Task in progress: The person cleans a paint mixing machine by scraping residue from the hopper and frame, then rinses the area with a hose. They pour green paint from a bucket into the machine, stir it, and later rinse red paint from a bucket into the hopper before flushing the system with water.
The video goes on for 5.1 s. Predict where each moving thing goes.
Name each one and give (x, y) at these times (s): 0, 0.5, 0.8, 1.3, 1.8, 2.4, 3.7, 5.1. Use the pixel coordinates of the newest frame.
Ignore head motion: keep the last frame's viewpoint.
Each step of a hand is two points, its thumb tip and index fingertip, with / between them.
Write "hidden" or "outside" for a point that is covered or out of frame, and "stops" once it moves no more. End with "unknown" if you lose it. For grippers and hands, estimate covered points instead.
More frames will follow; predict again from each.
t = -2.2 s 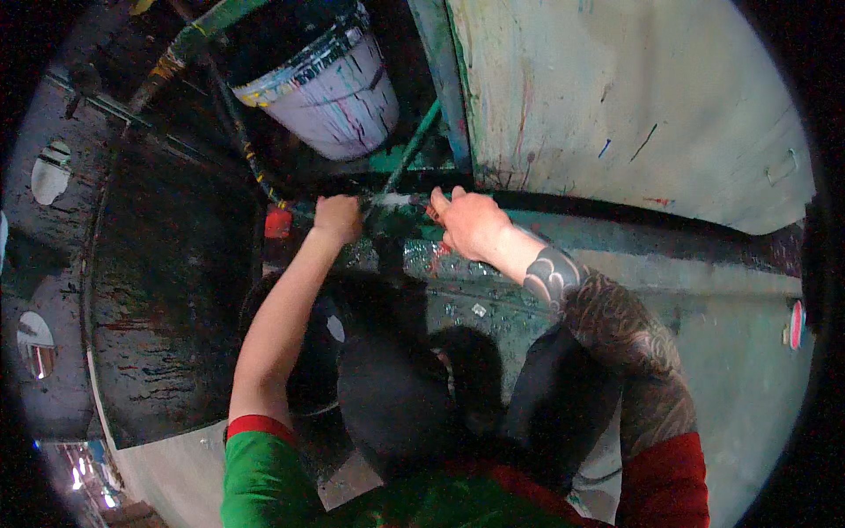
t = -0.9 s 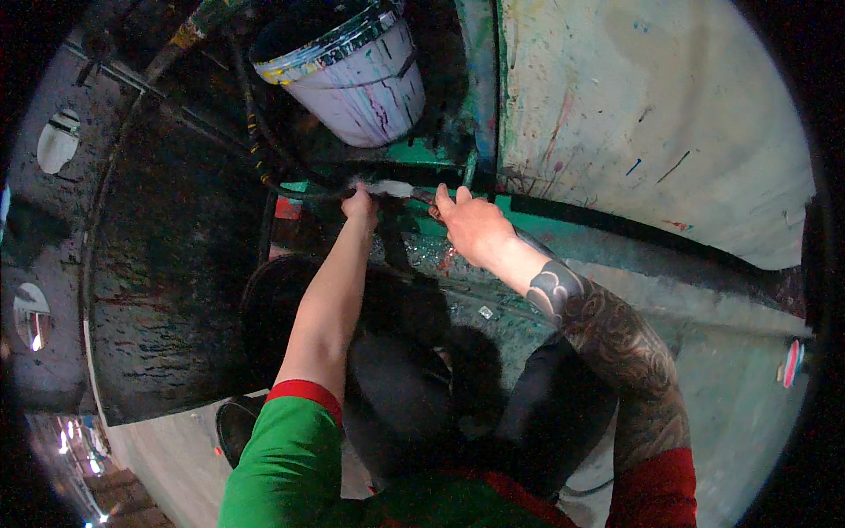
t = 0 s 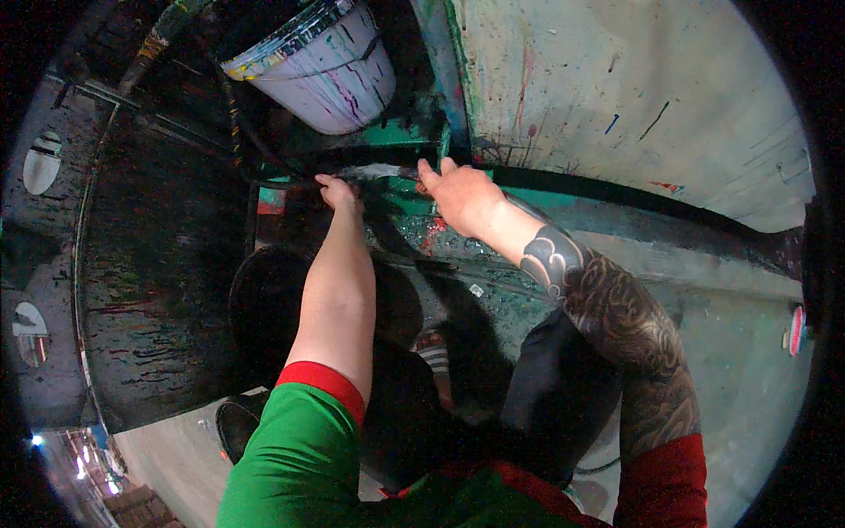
water hose with metal nozzle: (405, 173) (406, 175) (415, 170) (429, 154) (422, 168) (419, 175) (431, 172) (436, 172)
left hand: (315, 173)/(334, 176) (340, 164)/(346, 172) (347, 168)/(348, 177) (352, 163)/(353, 181) (340, 172)/(352, 187) (328, 183)/(350, 183) (345, 177)/(345, 186) (349, 172)/(351, 183)
right hand: (454, 203)/(428, 163) (446, 211)/(425, 165) (437, 201)/(435, 160) (451, 189)/(451, 149) (445, 203)/(443, 162) (441, 211)/(438, 170) (467, 198)/(451, 164) (479, 196)/(457, 162)

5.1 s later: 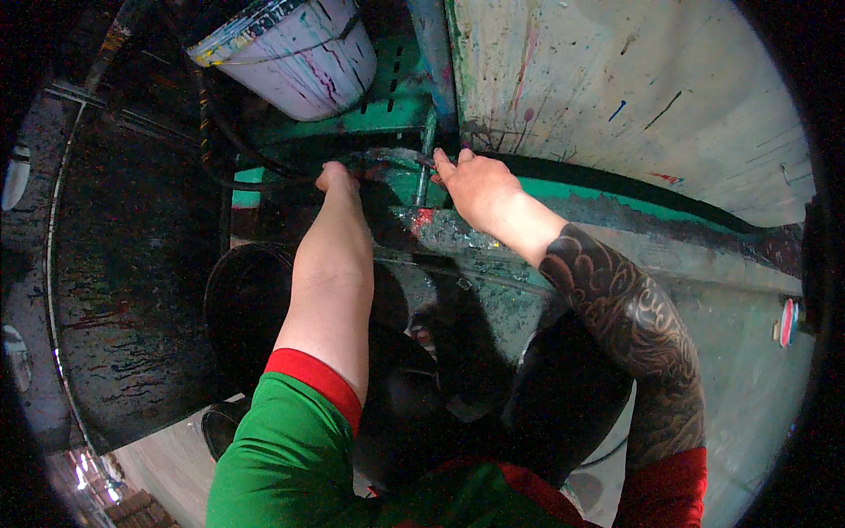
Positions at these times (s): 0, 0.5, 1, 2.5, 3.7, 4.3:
water hose with metal nozzle: (421, 160) (420, 155) (404, 168) (367, 166) (402, 163) (405, 167)
left hand: (328, 162)/(331, 173) (330, 168)/(331, 171) (327, 167)/(329, 168) (343, 151)/(362, 153) (332, 153)/(334, 157) (321, 150)/(330, 149)
right hand: (468, 186)/(445, 149) (469, 187)/(443, 147) (451, 204)/(427, 162) (408, 224)/(389, 167) (440, 205)/(420, 165) (454, 205)/(423, 165)

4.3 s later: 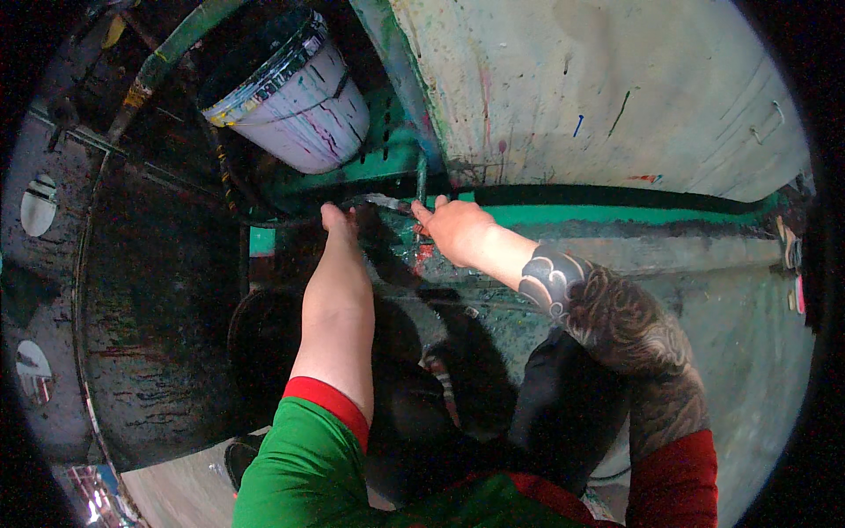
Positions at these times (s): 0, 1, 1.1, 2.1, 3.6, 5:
water hose with metal nozzle: (401, 207) (385, 217) (383, 218) (390, 226) (398, 221) (408, 213)
left hand: (328, 200)/(336, 199) (325, 205)/(322, 219) (324, 207)/(320, 222) (309, 229)/(325, 225) (353, 256)/(353, 229) (331, 208)/(347, 209)
right hand: (447, 236)/(417, 204) (431, 243)/(405, 214) (431, 244)/(403, 214) (441, 249)/(407, 223) (438, 243)/(419, 220) (439, 245)/(429, 215)

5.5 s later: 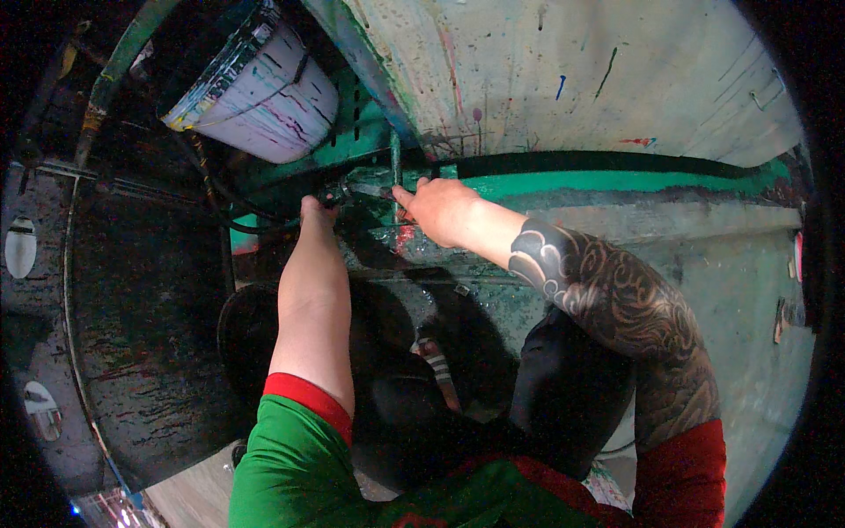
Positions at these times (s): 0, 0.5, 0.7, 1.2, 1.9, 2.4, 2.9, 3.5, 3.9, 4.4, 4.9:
right hand: (422, 221)/(403, 189) (436, 227)/(398, 197) (442, 230)/(397, 198) (434, 226)/(398, 198) (436, 226)/(396, 197) (433, 222)/(398, 192) (413, 221)/(403, 195) (430, 219)/(396, 192) (432, 223)/(396, 195) (401, 226)/(400, 205) (402, 235)/(390, 202)

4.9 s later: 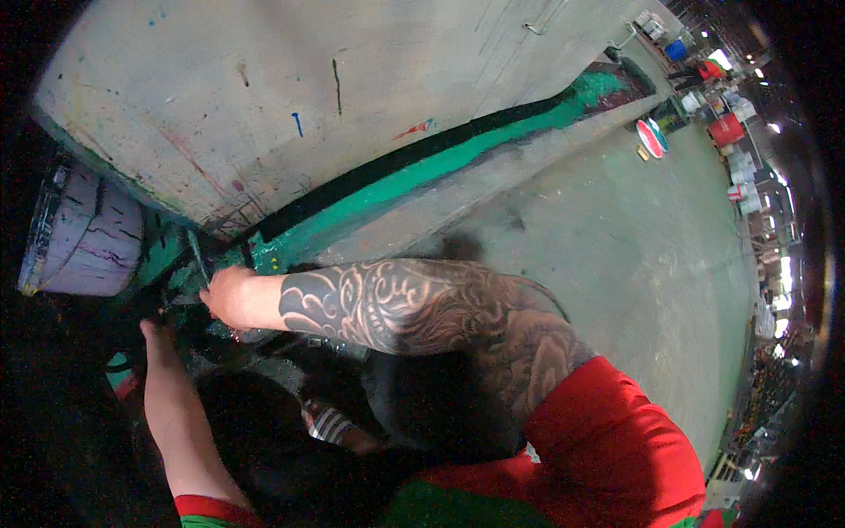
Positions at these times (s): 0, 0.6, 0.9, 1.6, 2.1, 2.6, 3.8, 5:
water hose with metal nozzle: (191, 298) (189, 299) (188, 299) (187, 295) (191, 299) (194, 300) (194, 297) (191, 274)
black hose with yellow tape bands: hidden hidden hidden hidden hidden (72, 337) (79, 347) (63, 379)
left hand: (149, 309)/(157, 300) (148, 303)/(156, 295) (149, 301)/(156, 293) (148, 304)/(156, 295) (148, 304)/(156, 295) (146, 311)/(154, 301) (149, 311)/(153, 300) (119, 345)/(123, 341)
right hand: (231, 322)/(210, 295) (239, 326)/(206, 294) (237, 327)/(205, 294) (233, 325)/(209, 294) (241, 326)/(211, 297) (226, 315)/(212, 293) (239, 300)/(207, 288) (254, 280)/(212, 261)

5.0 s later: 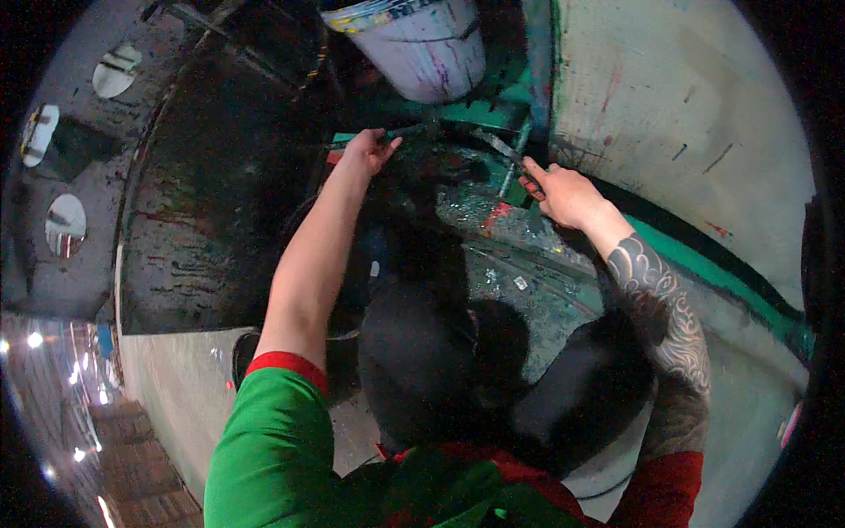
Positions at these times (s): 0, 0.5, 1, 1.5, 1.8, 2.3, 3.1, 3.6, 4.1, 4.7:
water hose with metal nozzle: (507, 150) (538, 156) (505, 163) (491, 167) (504, 166) (514, 177) (501, 171) (502, 171) (494, 168) (489, 175)
black hose with yellow tape bands: (293, 106) (251, 167) (278, 122) stops
left hand: (377, 131)/(382, 132) (321, 256)/(311, 242) (349, 296)/(352, 288) (272, 149)/(272, 148) outside unknown
right hand: (548, 204)/(530, 159) (568, 200)/(552, 155) (547, 213)/(528, 168) (540, 219)/(523, 176) (546, 223)/(530, 175) (540, 225)/(523, 181) (537, 223)/(518, 182) (538, 223)/(519, 181) (538, 221)/(518, 178) (534, 223)/(509, 178)

